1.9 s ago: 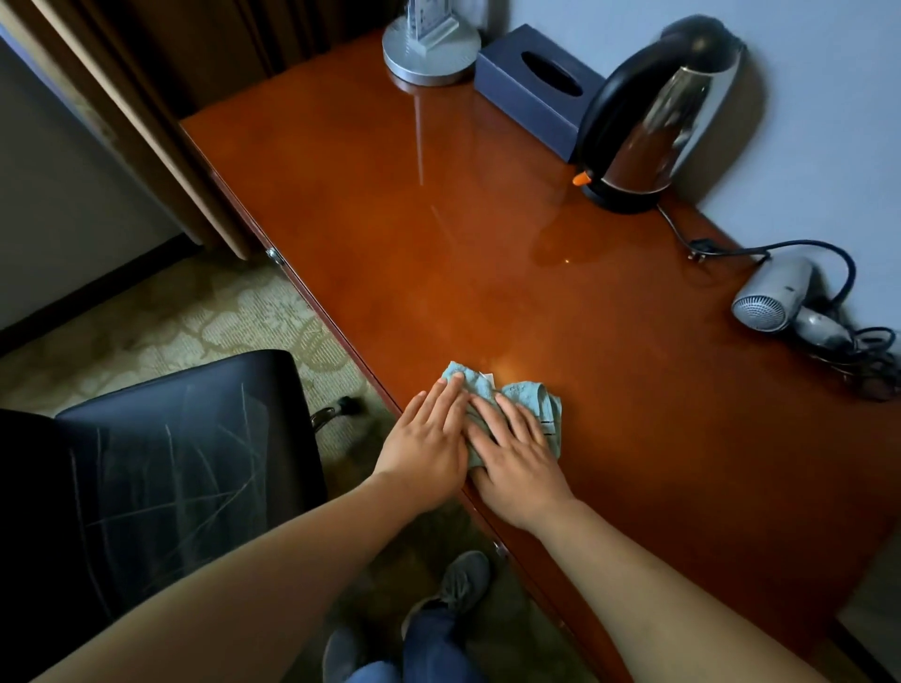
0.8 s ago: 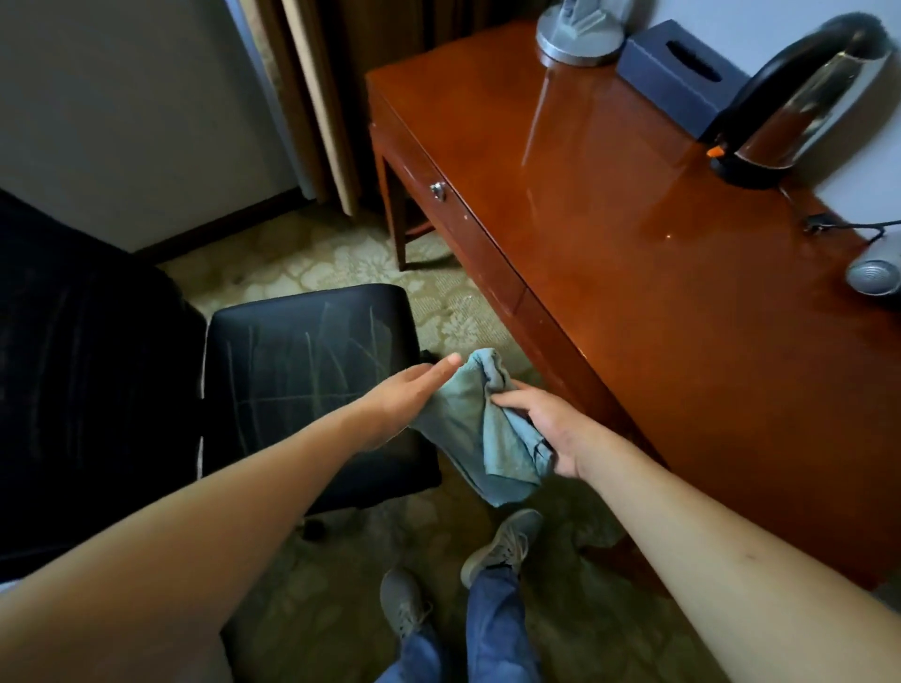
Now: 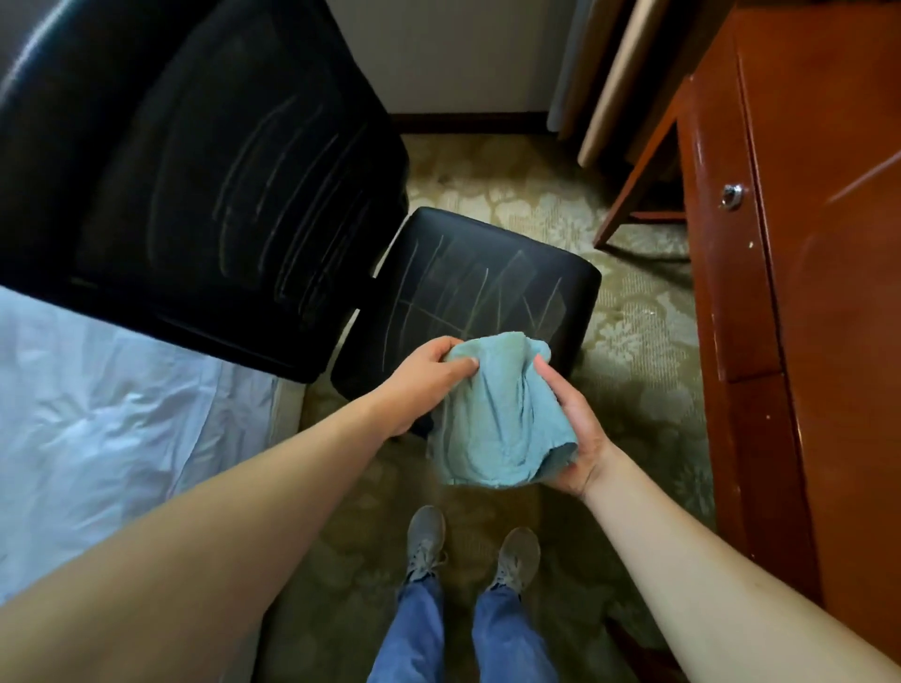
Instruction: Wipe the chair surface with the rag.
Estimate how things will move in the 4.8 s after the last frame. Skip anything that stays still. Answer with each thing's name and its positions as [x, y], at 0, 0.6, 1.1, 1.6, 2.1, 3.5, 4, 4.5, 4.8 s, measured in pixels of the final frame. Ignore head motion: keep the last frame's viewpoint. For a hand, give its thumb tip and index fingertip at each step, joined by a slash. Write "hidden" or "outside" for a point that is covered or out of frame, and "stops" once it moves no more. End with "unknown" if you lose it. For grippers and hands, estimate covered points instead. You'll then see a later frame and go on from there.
light blue rag: [500, 411] [227, 229] [68, 105] outside [75, 29] outside outside outside [124, 115]
black leather office chair: [338, 260] [338, 260] [142, 233] [154, 187] [148, 142] [157, 145] [172, 93] [179, 130] [197, 153]
left hand: [477, 359]/[478, 356] [152, 123]/[173, 131] outside [19, 9]/[72, 26] [17, 3]/outside outside outside outside outside
right hand: [535, 357]/[482, 377] [244, 117]/[175, 172] [81, 50]/[78, 68] outside [57, 52]/[94, 13] outside outside outside [106, 125]/[132, 100]

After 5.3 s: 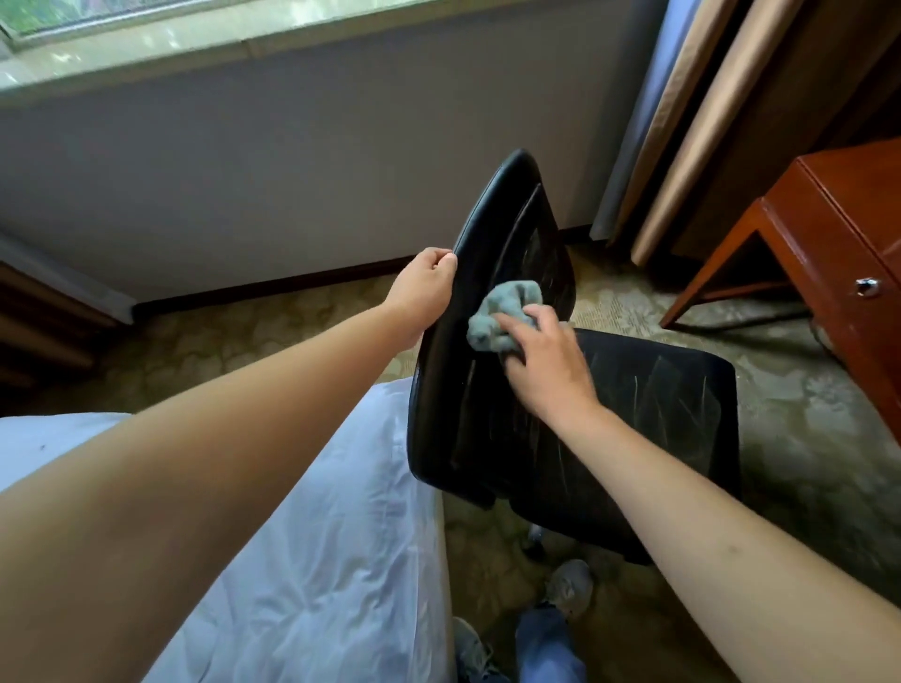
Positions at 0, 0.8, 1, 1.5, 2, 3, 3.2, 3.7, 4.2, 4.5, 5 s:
light blue rag: [500, 317] [496, 357] [456, 369] [447, 423] [406, 423] [493, 373] [503, 313] [505, 333] [529, 233] [507, 309] [542, 209]
black leather office chair: [535, 387] [533, 381] [530, 380] [529, 386] [524, 384] [531, 375] [535, 367] [547, 355] [535, 349] [533, 353] [540, 343]
left hand: [453, 256]/[460, 258] [448, 265]/[451, 260] [444, 267]/[446, 261] [443, 269]/[445, 263] [453, 267]/[454, 273] [444, 263]/[458, 262] [446, 265]/[459, 267] [483, 195]/[481, 191] [499, 200]/[482, 190] [490, 210]/[472, 199] [496, 206]/[470, 189]
right hand: [512, 354]/[497, 314] [500, 371]/[494, 336] [465, 398]/[452, 355] [452, 446]/[442, 411] [420, 465]/[397, 439] [494, 385]/[494, 351] [505, 328]/[504, 292] [496, 336]/[495, 314] [525, 233]/[530, 226] [503, 315]/[502, 298] [539, 208]/[540, 201]

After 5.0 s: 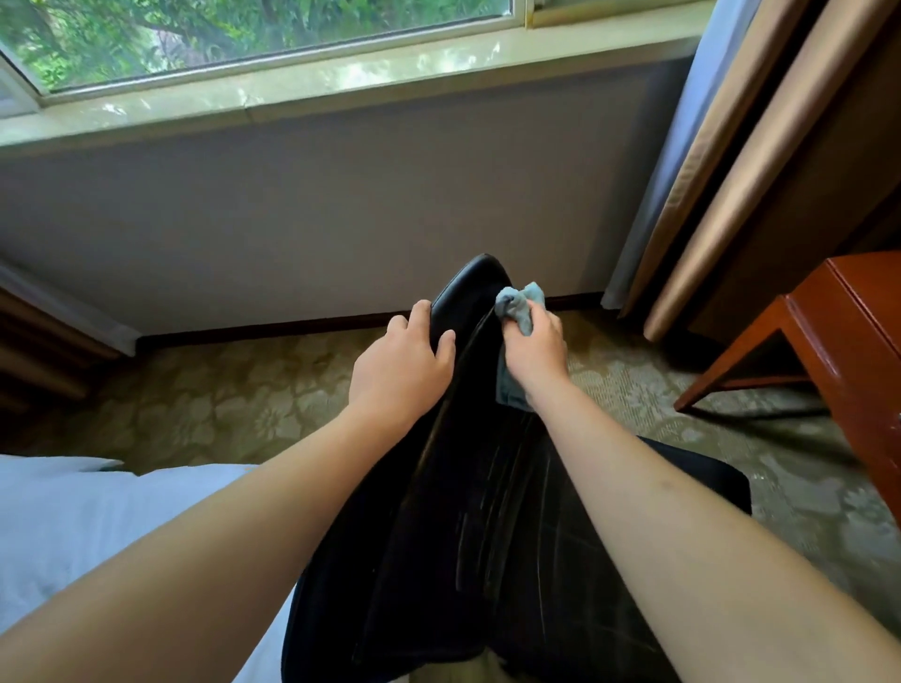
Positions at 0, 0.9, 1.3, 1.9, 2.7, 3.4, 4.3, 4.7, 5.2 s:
light blue rag: [514, 315] [526, 348] [503, 293] [465, 341] [533, 381] [508, 391] [459, 584] [422, 656] [463, 605]
black leather office chair: [486, 493] [478, 497] [479, 494] [483, 496] [484, 490] [491, 505] [485, 533] [482, 602] [508, 577]
left hand: [445, 325]/[422, 299] [445, 329]/[423, 298] [439, 322]/[421, 299] [431, 319]/[423, 305] [440, 322]/[425, 299] [458, 311]/[427, 319] [468, 391]/[445, 319] [429, 547]/[425, 460] [408, 547]/[359, 480]
right hand: [508, 316]/[513, 304] [528, 341]/[525, 335] [509, 312]/[501, 296] [481, 375]/[465, 361] [535, 362]/[536, 353] [504, 393]/[504, 365] [450, 586]/[452, 552] [415, 676]/[416, 612] [454, 605]/[480, 551]

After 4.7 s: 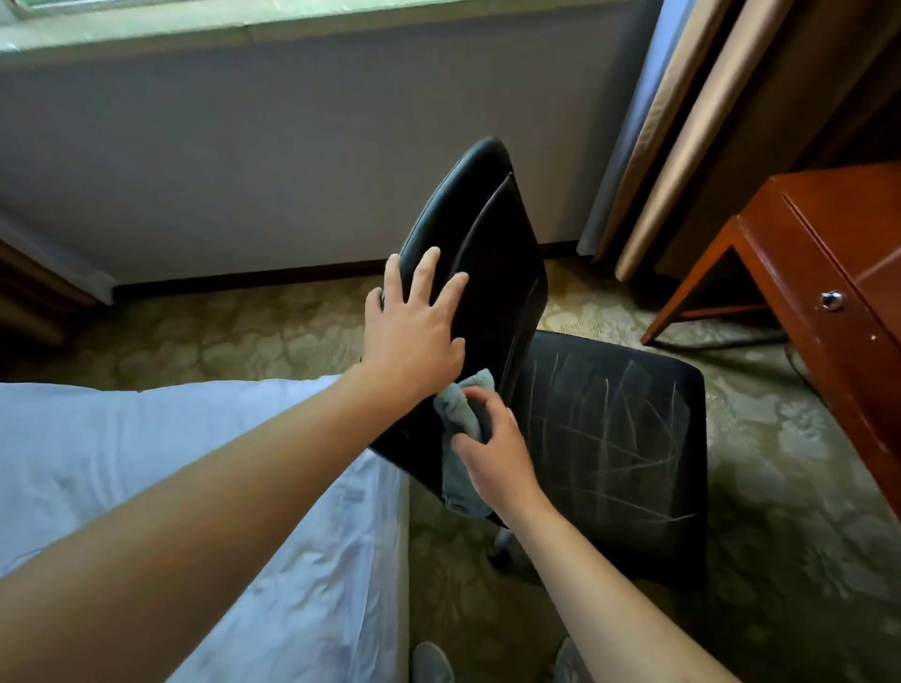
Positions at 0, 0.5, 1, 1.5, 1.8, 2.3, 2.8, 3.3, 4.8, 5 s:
light blue rag: [459, 423] [486, 399] [470, 447] [485, 386] [482, 441] [466, 446] [467, 450] [498, 442] [493, 453] [493, 438]
black leather office chair: [507, 373] [525, 365] [521, 391] [515, 407] [505, 422] stops
left hand: [463, 335]/[459, 265] [444, 343]/[407, 278] [447, 334]/[419, 277] [443, 322]/[421, 268] [439, 328]/[423, 276] [440, 334]/[429, 277] [438, 337]/[430, 276] [443, 332]/[429, 269] stops
right hand: [453, 438]/[453, 391] [479, 398]/[499, 357] [464, 471]/[478, 425] [476, 394]/[492, 360] [478, 454]/[487, 423] [462, 452]/[468, 423] [462, 457]/[469, 430] [490, 441]/[500, 425] [489, 460]/[492, 442] [490, 445]/[492, 419]

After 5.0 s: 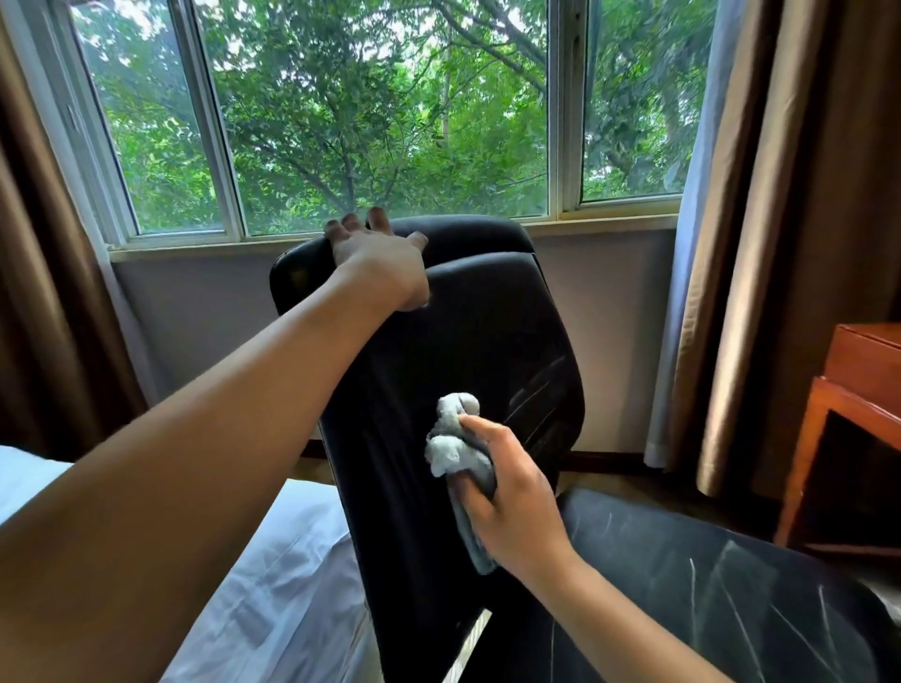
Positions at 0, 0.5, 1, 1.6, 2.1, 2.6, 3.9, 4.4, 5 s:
light blue rag: [460, 456] [475, 449] [480, 475] [505, 469] [540, 373] [533, 396] [517, 442] [513, 469] [489, 493]
black leather office chair: [493, 479] [497, 481] [496, 483] [497, 483] [495, 468] [498, 470] [489, 470] [493, 470] [513, 478]
left hand: [420, 291]/[419, 230] [425, 292]/[425, 232] [469, 359]/[460, 318] [491, 397]/[488, 351] [483, 391]/[487, 356] [479, 389]/[492, 350] [471, 396]/[489, 352] [468, 389]/[493, 348] [467, 387]/[497, 347]
right hand: [456, 470]/[462, 420] [471, 467]/[475, 424] [472, 489]/[484, 437] [491, 481]/[499, 436] [534, 372]/[550, 354] [529, 401]/[540, 370] [520, 464]/[516, 420] [511, 482]/[513, 437] [485, 522]/[491, 482]

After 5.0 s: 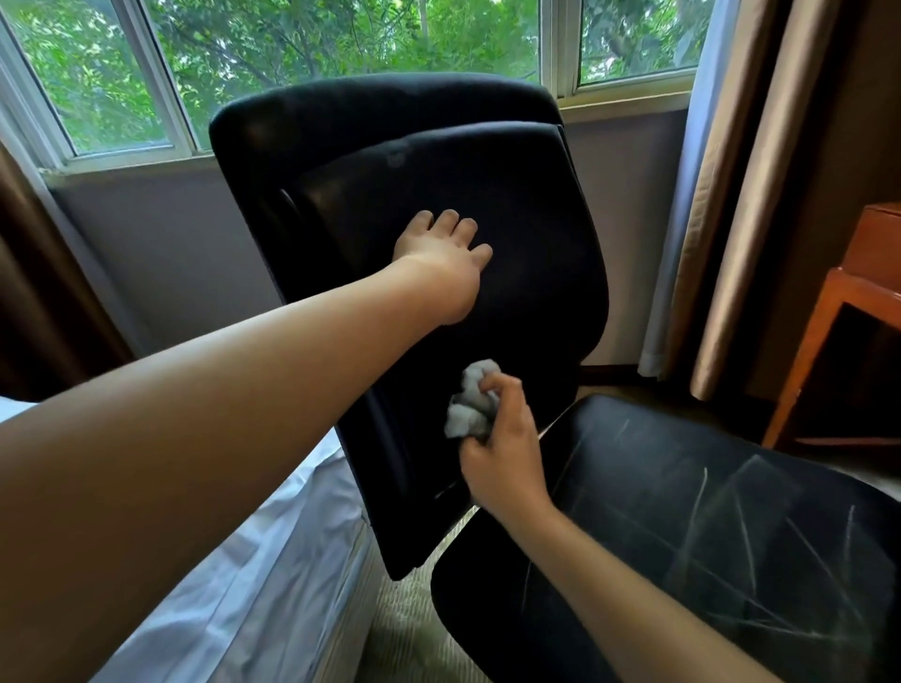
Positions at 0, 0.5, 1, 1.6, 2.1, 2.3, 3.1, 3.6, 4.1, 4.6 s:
light blue rag: [473, 404] [466, 456] [547, 368] [562, 370] [459, 473] [494, 431] [409, 400] [421, 398] [452, 476] [632, 509]
black leather office chair: [500, 387] [504, 385] [510, 387] [506, 382] [515, 387] [521, 381] [506, 386] [512, 379] [531, 397] [553, 417]
left hand: [443, 288]/[479, 241] [444, 285]/[478, 243] [498, 301]/[512, 249] [498, 300]/[512, 246] [492, 305]/[511, 250] [494, 302]/[509, 248] [489, 268]/[498, 254] [465, 271]/[467, 263] [470, 284]/[467, 279] [524, 438]/[541, 429]
right hand: [470, 435]/[475, 392] [462, 470]/[472, 427] [545, 373]/[555, 339] [558, 370]/[578, 352] [448, 476]/[475, 454] [498, 419]/[524, 394] [378, 405]/[351, 379] [390, 421]/[379, 419] [465, 489]/[428, 450] [609, 474]/[596, 432]

